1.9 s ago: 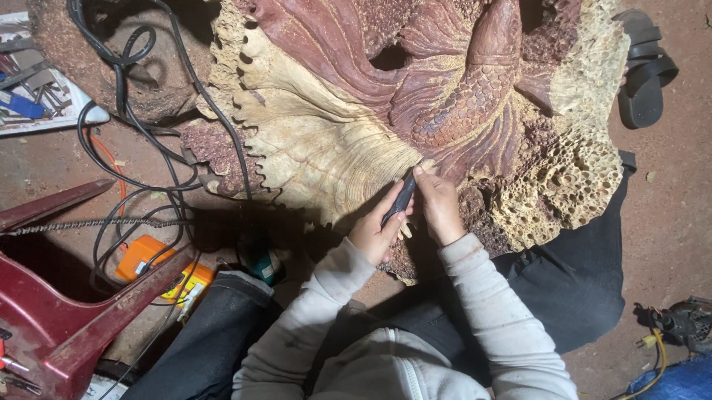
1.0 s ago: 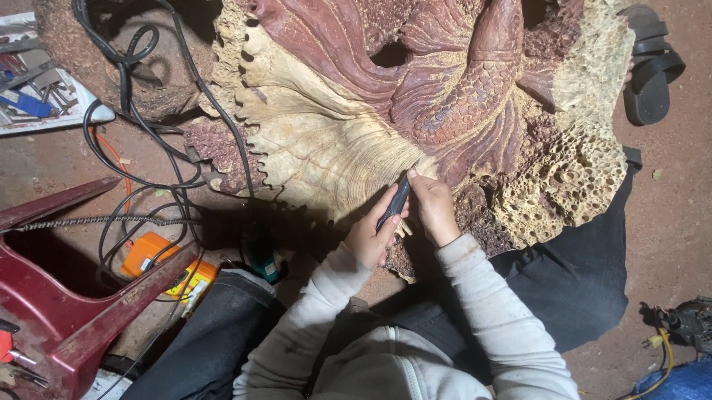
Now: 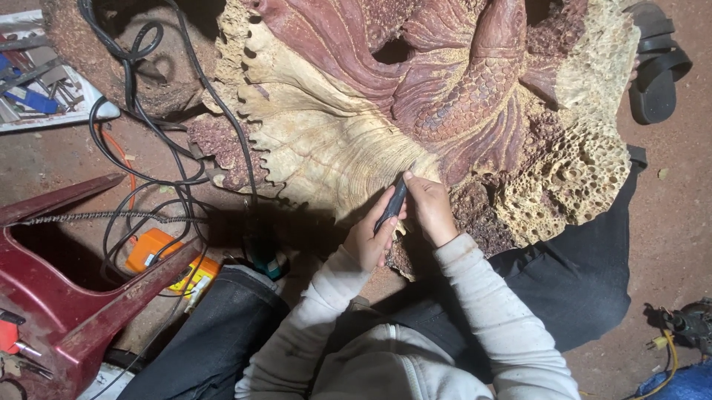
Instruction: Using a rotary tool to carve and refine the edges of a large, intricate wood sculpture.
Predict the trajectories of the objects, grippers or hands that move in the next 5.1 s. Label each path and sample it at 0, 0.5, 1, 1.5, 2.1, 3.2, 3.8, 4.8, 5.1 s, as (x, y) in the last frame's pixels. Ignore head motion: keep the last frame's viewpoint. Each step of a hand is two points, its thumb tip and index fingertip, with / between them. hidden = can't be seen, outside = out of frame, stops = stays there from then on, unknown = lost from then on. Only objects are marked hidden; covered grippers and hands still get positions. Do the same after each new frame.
black handheld rotary carving tool: (394, 203) (392, 205) (396, 219) (403, 217) (401, 219) (398, 226) (399, 229) (398, 231) (401, 209)
left hand: (392, 217)/(389, 185) (390, 221)/(387, 189) (396, 234)/(387, 205) (407, 233)/(396, 203) (405, 235)/(394, 205) (402, 238)/(391, 211) (402, 241)/(389, 215) (399, 246)/(385, 220) (403, 226)/(395, 190)
right hand: (412, 172)/(401, 193) (409, 175)/(401, 195) (402, 187)/(401, 206) (409, 182)/(405, 209) (406, 185)/(404, 212) (401, 192)/(397, 215) (399, 196)/(398, 220) (396, 200)/(397, 222) (413, 175)/(406, 195)

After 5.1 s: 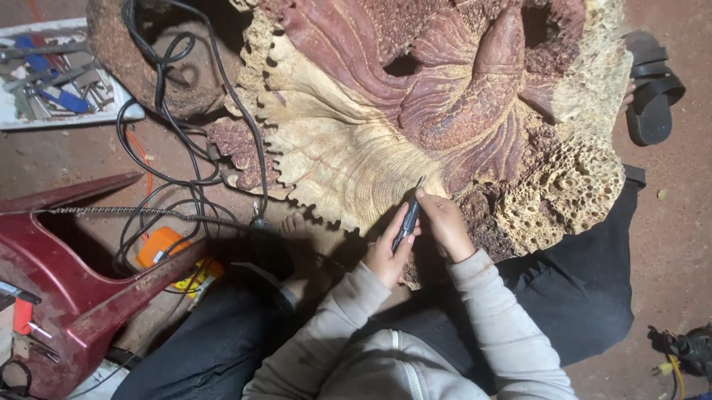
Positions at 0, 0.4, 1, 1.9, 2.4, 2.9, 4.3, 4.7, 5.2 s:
black handheld rotary carving tool: (407, 221) (417, 200) (415, 198) (410, 199) (417, 197) (416, 197) (402, 205) (401, 211) (409, 212)
left hand: (409, 238)/(402, 202) (423, 218)/(421, 183) (419, 213)/(420, 179) (413, 213)/(412, 180) (417, 215)/(416, 183) (416, 215)/(415, 182) (407, 218)/(403, 187) (405, 222)/(397, 191) (413, 232)/(401, 202)
right hand: (420, 189)/(413, 208) (434, 172)/(422, 188) (435, 168)/(422, 185) (429, 169)/(419, 187) (438, 168)/(428, 183) (432, 165)/(420, 184) (418, 170)/(410, 191) (412, 178)/(406, 196) (415, 182)/(414, 200)

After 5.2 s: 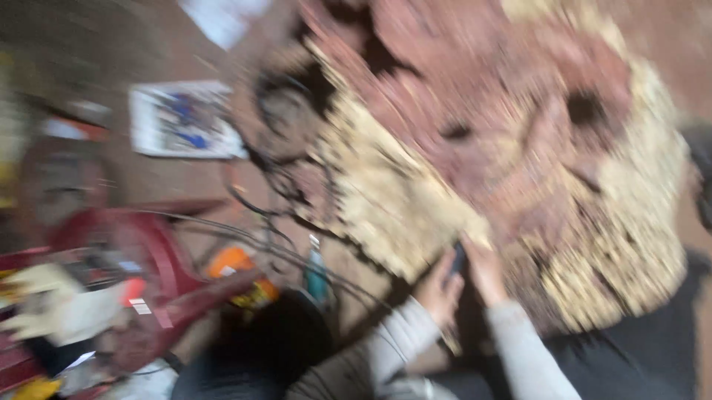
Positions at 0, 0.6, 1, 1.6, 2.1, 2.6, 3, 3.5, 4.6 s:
black handheld rotary carving tool: (454, 264) (416, 284) (408, 303) (409, 315) (426, 340) (412, 321) (374, 310) (351, 295) (435, 289)
left hand: (456, 282)/(449, 253) (425, 312)/(411, 261) (418, 332)/(403, 282) (413, 342)/(402, 292) (431, 368)/(424, 313) (412, 355)/(409, 291) (373, 340)/(373, 288) (351, 325)/(348, 274) (435, 304)/(429, 267)
right hand: (465, 239)/(460, 256) (577, 250)/(560, 259) (685, 282)/(679, 282) (594, 318)/(659, 313) (641, 361)/(671, 333) (613, 388)/(585, 372) outside outside (470, 282)/(451, 269)

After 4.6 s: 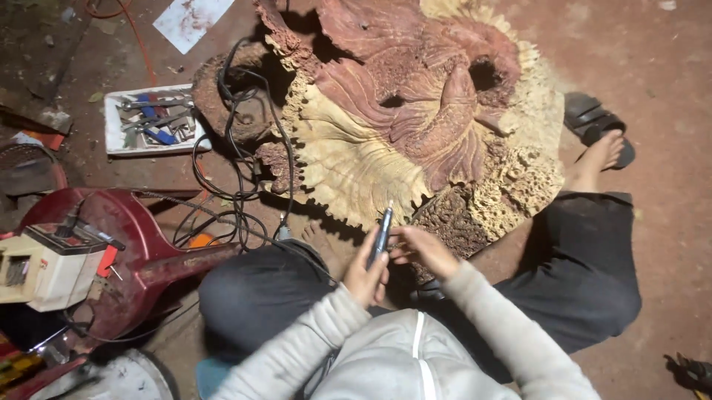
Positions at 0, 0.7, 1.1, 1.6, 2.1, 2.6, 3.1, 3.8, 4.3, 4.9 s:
black handheld rotary carving tool: (379, 240) (403, 217) (402, 216) (402, 215) (403, 217) (401, 220) (401, 223) (402, 227) (403, 231) (407, 232)
left hand: (381, 250)/(371, 225) (404, 228)/(400, 209) (403, 224)/(398, 206) (403, 223)/(398, 206) (405, 224)/(399, 207) (403, 228)/(398, 213) (404, 231)/(396, 217) (404, 235)/(396, 222) (407, 241)/(395, 227) (411, 240)/(399, 224)
right hand: (408, 226)/(394, 227) (409, 197)/(406, 213) (408, 198)/(407, 213) (408, 196)/(407, 212) (409, 195)/(407, 211) (402, 195)/(402, 211) (400, 198)/(401, 215) (400, 205)/(401, 221) (397, 211)/(402, 228) (400, 207)/(404, 228)

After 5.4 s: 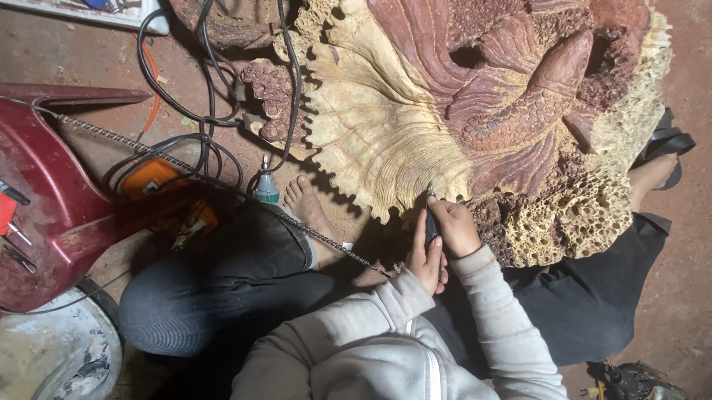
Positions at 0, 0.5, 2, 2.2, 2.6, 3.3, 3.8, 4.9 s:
black handheld rotary carving tool: (432, 228) (440, 250) (431, 246) (431, 246) (433, 248) (435, 256) (381, 279) (400, 269)
left hand: (434, 240)/(420, 214) (446, 263)/(428, 230) (436, 253)/(418, 222) (437, 254)/(418, 224) (439, 256)/(419, 226) (442, 264)/(419, 234) (404, 279)/(414, 255) (419, 257)/(423, 251)
right hand: (430, 198)/(428, 223) (434, 216)/(430, 233) (425, 205)/(429, 226) (424, 206)/(427, 226) (423, 207)/(424, 227) (424, 216)/(423, 231) (401, 229)/(391, 238) (413, 222)/(404, 234)

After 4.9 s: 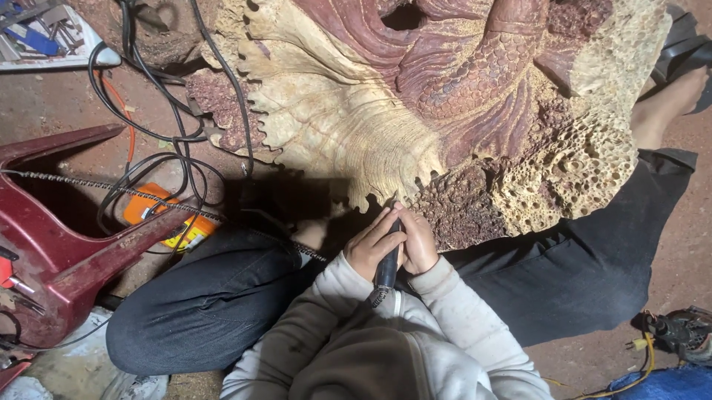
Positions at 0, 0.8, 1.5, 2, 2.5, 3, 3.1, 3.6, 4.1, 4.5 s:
black handheld rotary carving tool: (388, 256) (393, 278) (383, 260) (387, 265) (391, 268) (393, 275) (394, 277) (399, 269) (410, 238) (408, 231)
left hand: (403, 241)/(406, 236) (407, 262)/(408, 254) (396, 246)/(399, 241) (401, 246)/(403, 241) (403, 250)/(406, 246) (406, 255)/(409, 251) (406, 257)/(410, 253) (407, 248)/(409, 243) (420, 222)/(416, 221) (415, 211)/(412, 213)
right hand: (400, 203)/(392, 218) (402, 222)/(396, 235) (396, 207)/(389, 220) (398, 206)/(391, 220) (400, 212)/(394, 228) (402, 216)/(398, 233) (402, 217)/(399, 234) (404, 213)/(397, 225) (404, 183)/(397, 198) (410, 176)/(408, 195)

